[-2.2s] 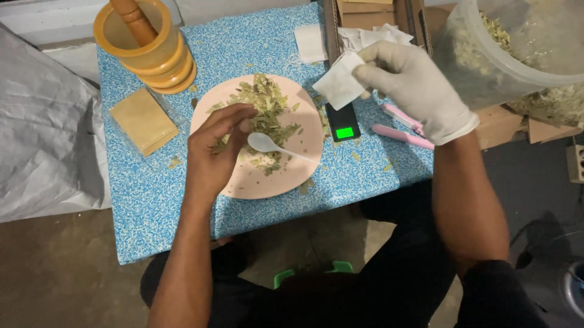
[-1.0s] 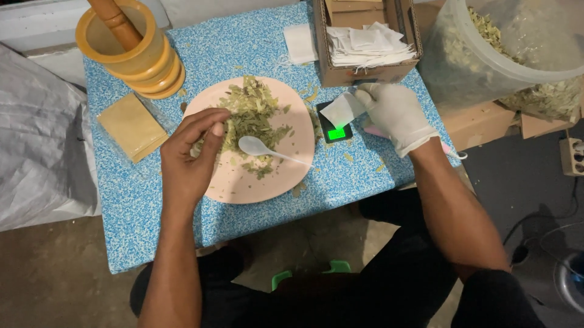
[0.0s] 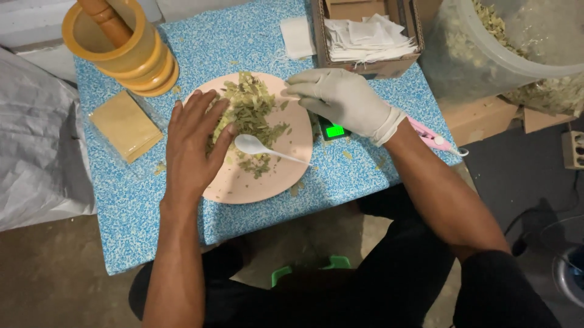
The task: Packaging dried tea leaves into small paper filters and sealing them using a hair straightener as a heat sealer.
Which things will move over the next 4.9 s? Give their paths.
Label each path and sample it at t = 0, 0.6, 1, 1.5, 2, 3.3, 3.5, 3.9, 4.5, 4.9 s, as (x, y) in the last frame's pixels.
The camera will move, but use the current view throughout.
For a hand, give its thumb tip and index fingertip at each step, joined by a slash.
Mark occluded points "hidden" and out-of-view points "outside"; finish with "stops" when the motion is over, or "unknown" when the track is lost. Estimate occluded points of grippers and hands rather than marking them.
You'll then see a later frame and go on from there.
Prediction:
white paper tea filter bag: (339, 107) (339, 107) (339, 107) (338, 106) (318, 98) (162, 114) (148, 114) (124, 116) (123, 123) (126, 124)
white plastic spoon: (263, 149) (263, 149) (263, 149) (263, 149) (263, 149) (260, 148) (261, 147) (232, 116) (250, 147) (258, 186)
left hand: (236, 125)/(227, 100) (227, 122)/(224, 105) (230, 121)/(231, 107) (229, 125)/(233, 110) (269, 142)/(258, 113) (185, 118)/(160, 93) (175, 116)/(145, 90) (160, 117)/(127, 92) (156, 124)/(132, 95) (160, 124)/(139, 95)
right hand: (300, 98)/(288, 94) (352, 60)/(352, 60) (364, 84)/(374, 99) (351, 93)/(366, 104) (330, 94)/(336, 99) (275, 155)/(282, 145) (278, 151)/(281, 148) (253, 125)/(257, 118) (270, 130)/(275, 139) (281, 186)/(282, 185)

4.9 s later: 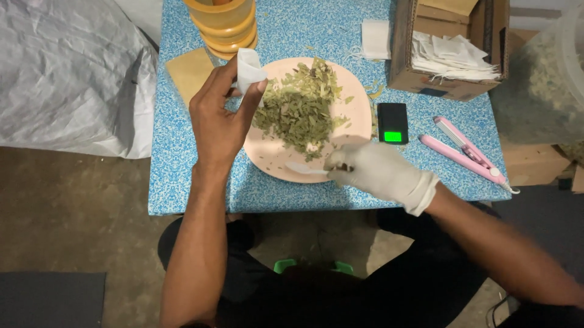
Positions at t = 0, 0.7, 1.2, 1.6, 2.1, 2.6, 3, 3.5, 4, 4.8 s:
white paper tea filter bag: (249, 72) (251, 75) (279, 93) (300, 103) (307, 105) (305, 104) (283, 87) (302, 97) (317, 100) (406, 108)
white plastic spoon: (309, 170) (327, 134) (341, 116) (361, 87) (346, 84) (335, 82) (328, 127) (325, 146) stops
left hand: (261, 83)/(249, 52) (264, 88)/(253, 58) (285, 110)/(280, 81) (302, 119)/(296, 88) (308, 121)/(300, 87) (310, 119)/(301, 89) (296, 100)/(280, 68) (309, 110)/(294, 76) (302, 111)/(305, 89) (283, 97)/(283, 60)
right hand: (332, 176)/(332, 176) (337, 140)/(345, 138) (364, 125)/(363, 114) (387, 90)/(387, 86) (370, 72)/(370, 77) (379, 60)/(389, 88) (347, 135)/(342, 134) (316, 124)/(322, 101) (336, 97)/(332, 91) (423, 102)/(418, 109)

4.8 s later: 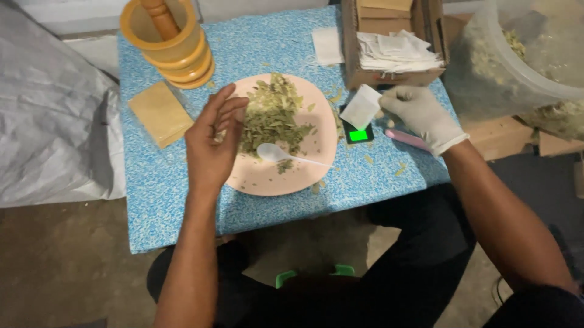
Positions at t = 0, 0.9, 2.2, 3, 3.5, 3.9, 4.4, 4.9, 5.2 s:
white paper tea filter bag: (361, 107) (364, 111) (364, 111) (363, 110) (331, 102) (278, 121) (257, 111) (248, 113) (260, 117)
white plastic spoon: (286, 156) (286, 156) (286, 156) (286, 156) (286, 156) (286, 156) (286, 156) (283, 147) (305, 103)
left hand: (238, 117)/(229, 84) (244, 117)/(243, 98) (247, 113)/(249, 98) (254, 118)/(256, 103) (302, 146)/(284, 103) (296, 137)/(272, 97) (261, 125)/(248, 95) (253, 127)/(240, 96) (261, 131)/(253, 101)
right hand: (377, 98)/(375, 105) (407, 41)/(389, 45) (402, 89)/(398, 97) (375, 113)/(376, 103) (350, 93)/(345, 75) (302, 121)/(296, 107) (313, 128)/(310, 123) (304, 150)/(306, 144) (342, 113)/(337, 102)

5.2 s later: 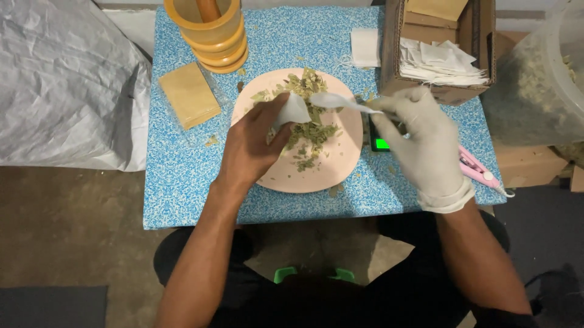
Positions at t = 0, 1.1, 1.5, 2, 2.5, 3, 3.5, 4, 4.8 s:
white paper tea filter bag: (292, 111) (302, 136) (306, 128) (275, 112) (293, 109) (356, 123) (397, 119) stops
white plastic spoon: (343, 103) (327, 136) (334, 128) (343, 117) (316, 148) (329, 146) stops
left hand: (290, 125)/(286, 94) (294, 116)/(298, 96) (293, 138)/(301, 110) (261, 123)/(269, 89) (281, 124)/(286, 90) (330, 152)/(325, 106) (288, 119)/(271, 65) (291, 120)/(276, 71) (292, 120)/(282, 79)
right hand: (376, 118)/(372, 106) (347, 140)/(340, 131) (355, 129)/(349, 122) (369, 126)/(365, 122) (329, 141)/(335, 127) (364, 122)/(353, 101) (404, 119)/(404, 103) (439, 95)/(431, 90) (453, 94)/(443, 105)

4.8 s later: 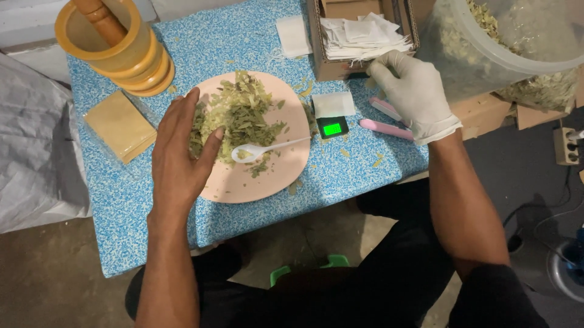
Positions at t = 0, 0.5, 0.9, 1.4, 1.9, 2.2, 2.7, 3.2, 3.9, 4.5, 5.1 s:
white paper tea filter bag: (333, 105) (333, 105) (333, 105) (333, 105) (330, 101) (330, 97) (283, 134) (259, 124) (255, 124) (210, 101) (216, 105)
left hand: (219, 133)/(197, 93) (221, 133)/(199, 93) (221, 133)/(200, 94) (224, 134)/(208, 95) (230, 136)/(213, 95) (244, 142)/(238, 107) (275, 155)/(273, 123) (247, 138)/(256, 121) (243, 137)/(250, 125) (199, 115)/(213, 110) (209, 119)/(222, 116)
right hand: (376, 68)/(371, 81) (360, 88)/(370, 96) (357, 92)/(369, 99) (348, 103)/(359, 97) (351, 100)/(349, 84) (348, 88)/(336, 74) (303, 115)/(269, 98) (286, 117)/(274, 93) (260, 101)/(253, 101) (266, 126)/(255, 119) (364, 127)/(385, 101)

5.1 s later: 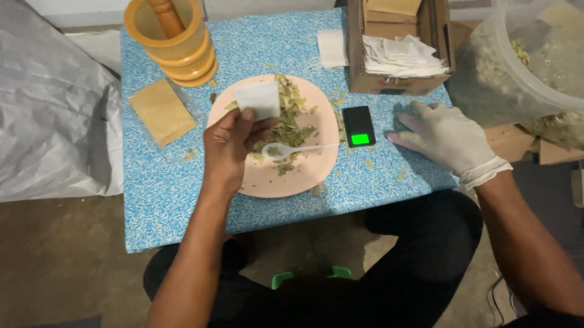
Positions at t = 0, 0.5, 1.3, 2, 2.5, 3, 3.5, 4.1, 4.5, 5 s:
white paper tea filter bag: (258, 101) (256, 100) (258, 102) (272, 107) (284, 114) (285, 118) (285, 120) (286, 123) stops
pink hair straightener: (408, 138) (421, 137) (450, 90) (344, 77) (310, 104) (305, 106) (306, 108) stops
left hand: (252, 112)/(262, 112) (251, 113)/(259, 102) (252, 113)/(262, 109) (263, 119)/(271, 107) (276, 125)/(285, 110) (278, 126)/(287, 114) (280, 127)/(289, 116) (282, 129)/(290, 120) (282, 130)/(289, 120) (279, 123)/(287, 122)
right hand: (391, 139)/(413, 117) (409, 153)/(425, 136) (441, 110)/(446, 77) (340, 98)/(327, 62) (312, 117)/(303, 88) (307, 120)/(299, 89) (308, 121)/(299, 88) (306, 121)/(296, 93) (305, 121)/(298, 93) (302, 125)/(300, 98)

